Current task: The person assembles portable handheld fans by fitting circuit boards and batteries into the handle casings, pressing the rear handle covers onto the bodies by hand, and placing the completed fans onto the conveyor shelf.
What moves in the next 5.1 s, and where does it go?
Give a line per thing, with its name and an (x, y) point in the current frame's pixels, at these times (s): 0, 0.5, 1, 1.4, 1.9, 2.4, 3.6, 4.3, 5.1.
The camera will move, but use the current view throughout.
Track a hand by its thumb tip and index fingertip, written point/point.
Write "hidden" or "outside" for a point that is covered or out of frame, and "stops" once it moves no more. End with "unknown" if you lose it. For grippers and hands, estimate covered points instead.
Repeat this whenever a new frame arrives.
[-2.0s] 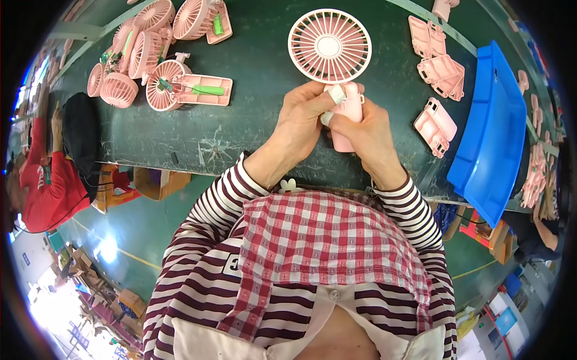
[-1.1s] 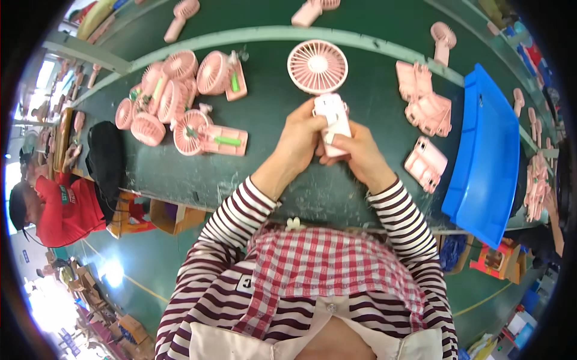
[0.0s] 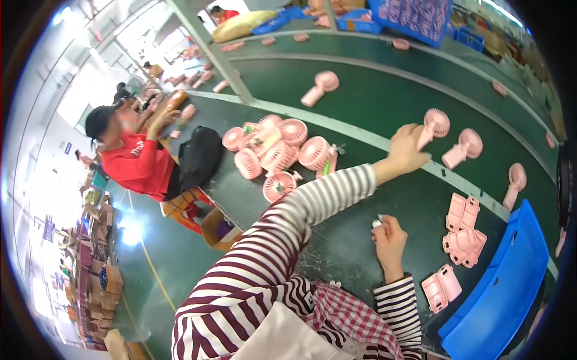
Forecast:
pink round fan head: (315, 153) (314, 151) (312, 150) (355, 210) (388, 218) (399, 210) (431, 206) (385, 202) (360, 187)
pink handle casing with battery: (328, 165) (328, 165) (328, 165) (328, 165) (328, 165) (354, 196) (337, 220) (350, 231) (335, 223)
left hand: (426, 156)/(424, 128) (308, 167)/(321, 131) (328, 154)/(329, 129) (361, 178)/(370, 196) (359, 197)/(360, 181) (354, 206)/(355, 198) (355, 210)/(356, 217) (364, 246)/(372, 237) (358, 208)/(362, 216)
right hand: (378, 225)/(378, 219) (383, 216)/(380, 211) (383, 218)/(380, 211) (367, 235)/(391, 204) (388, 231)/(407, 211) (399, 220)/(416, 210) (434, 230)/(439, 214) (402, 204)/(397, 201) (370, 237)/(374, 225)

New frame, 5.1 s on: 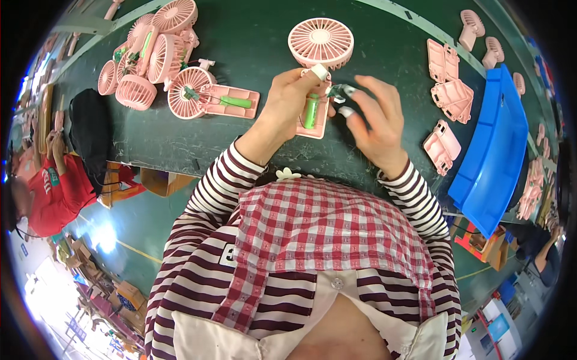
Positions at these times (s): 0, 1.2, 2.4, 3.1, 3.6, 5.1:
pink round fan head: (321, 43) (331, 49) (332, 52) (333, 54) (332, 57) (326, 59)
pink handle casing with battery: (313, 110) (324, 105) (325, 108) (323, 112) (320, 116) (328, 118)
left hand: (320, 73)/(327, 82) (324, 81)/(340, 83) (322, 74)/(335, 81) (319, 79)/(335, 83) (326, 83)/(337, 92) (328, 98)/(333, 98)
right hand: (352, 108)/(356, 92) (346, 113)/(345, 107) (355, 92)/(351, 84) (359, 97)/(351, 89) (352, 106)/(348, 99) (344, 103)/(339, 99)

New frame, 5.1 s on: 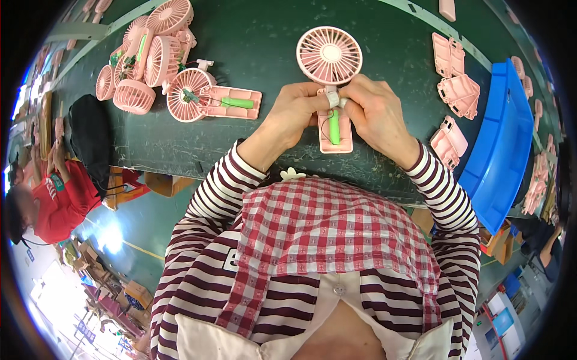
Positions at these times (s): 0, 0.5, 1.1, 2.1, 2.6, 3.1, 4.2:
pink round fan head: (329, 55) (306, 37) (289, 41) (300, 47) (303, 47) (303, 53) (317, 59)
pink handle casing with battery: (334, 122) (333, 98) (319, 102) (320, 110) (323, 110) (321, 115) (343, 121)
pink handle cover: (453, 136) (453, 136) (453, 136) (433, 115) (397, 66) (365, 55) (379, 112)
pink handle cover: (444, 149) (444, 149) (444, 149) (391, 95) (399, 69) stops
left hand: (333, 95)/(337, 94) (322, 77)/(328, 72) (306, 80)/(313, 72) (311, 83)/(319, 79) (314, 84)/(321, 82) (312, 89)/(320, 88) (334, 91)/(342, 97)
right hand: (349, 100)/(344, 96) (335, 95)/(344, 71) (361, 103)/(371, 70) (403, 73)/(427, 66) (401, 73)/(403, 56) (358, 62)/(367, 29) (381, 134)/(396, 100)

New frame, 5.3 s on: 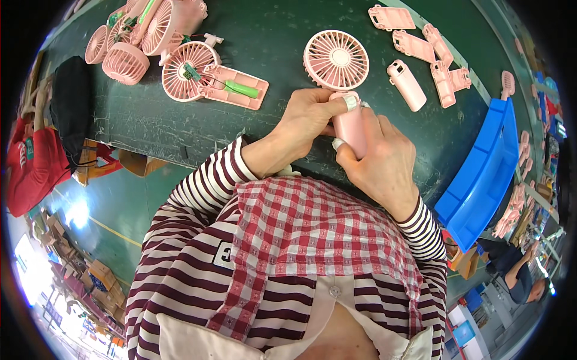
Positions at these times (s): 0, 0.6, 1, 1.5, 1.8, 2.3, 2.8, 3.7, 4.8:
pink round fan head: (336, 60) (326, 46) (326, 46) (330, 46) (331, 49) (344, 15) outside (449, 11) (449, 11)
pink handle casing with battery: (347, 126) (345, 121) (343, 124) (345, 123) (345, 127) (367, 79) outside (459, 40) (459, 40)
pink handle cover: (350, 124) (347, 119) (344, 122) (346, 121) (346, 125) (367, 78) outside (459, 40) (459, 40)
left hand: (353, 95)/(353, 101) (346, 85)/(352, 89) (348, 93)/(357, 86) (353, 98)/(360, 87) (357, 112)/(362, 95) (339, 74)/(341, 65) (344, 91)/(347, 84) (342, 106)/(349, 93) unknown
right hand: (349, 143)/(363, 111) (350, 131)/(365, 114) (343, 127)/(341, 120) (342, 123)/(341, 106) (340, 129)/(341, 109) (376, 78)/(371, 62) outside (339, 45)/(341, 32) (341, 56)/(337, 46)

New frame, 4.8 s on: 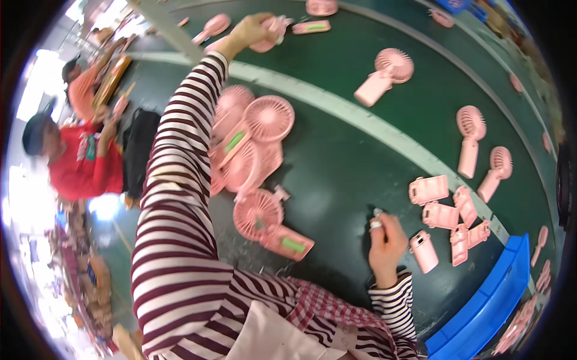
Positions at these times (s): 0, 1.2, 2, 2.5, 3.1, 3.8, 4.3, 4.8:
pink round fan head: (269, 33) (197, 208) stops
pink handle casing with battery: (311, 27) hidden (248, 113) stops
pink round fan head: (321, 7) (347, 15) (364, 240) (354, 266) (363, 242) (415, 235) (417, 242) (393, 239)
pink handle casing with battery: hidden hidden (325, 267) (300, 283) (314, 277) (345, 280) (343, 268) (349, 281)
left hand: (274, 34)/(271, 17) (355, 45)/(354, 37) (320, 229)/(346, 228) (301, 268)/(302, 251) (315, 273)/(324, 259) (356, 269)/(361, 265) (362, 265)/(361, 258) (354, 284)/(371, 268)
right hand: (379, 224)/(378, 215) (375, 224)/(377, 214) (400, 257)/(407, 248) (372, 281)/(392, 270) (352, 269)/(395, 242) (416, 257)/(413, 243) (414, 270)/(410, 246) (386, 266)/(394, 243)

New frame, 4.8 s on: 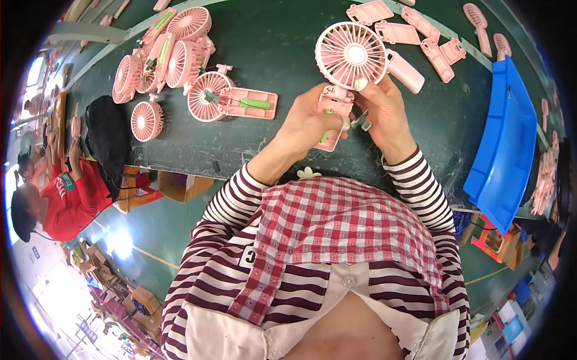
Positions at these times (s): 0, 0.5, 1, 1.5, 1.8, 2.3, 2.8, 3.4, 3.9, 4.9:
pink round fan head: (352, 56) (345, 56) (344, 65) (349, 68) (342, 64) (332, 57) (332, 58) (334, 63) (336, 65) (340, 72)
pink handle casing with battery: (332, 119) (330, 114) (328, 125) (332, 129) (330, 124) (337, 116) (339, 118) (338, 122) (339, 125) (341, 132)
left hand: (339, 119)/(349, 98) (343, 92)/(342, 95) (336, 97)/(344, 101) (343, 103)/(349, 108) (334, 93)/(345, 102) (328, 81)/(344, 88) (327, 79)/(343, 86) (327, 79)/(342, 89) (327, 85)/(342, 92) (340, 109)/(347, 112)
right hand: (359, 79)/(356, 60) (361, 75)/(348, 63) (353, 102)/(354, 89) (355, 98)/(354, 90) (357, 108)/(358, 100) (352, 116)/(353, 110) (358, 102)/(356, 93) (363, 97)/(359, 91) (361, 105)/(354, 96) (356, 120)/(353, 111)

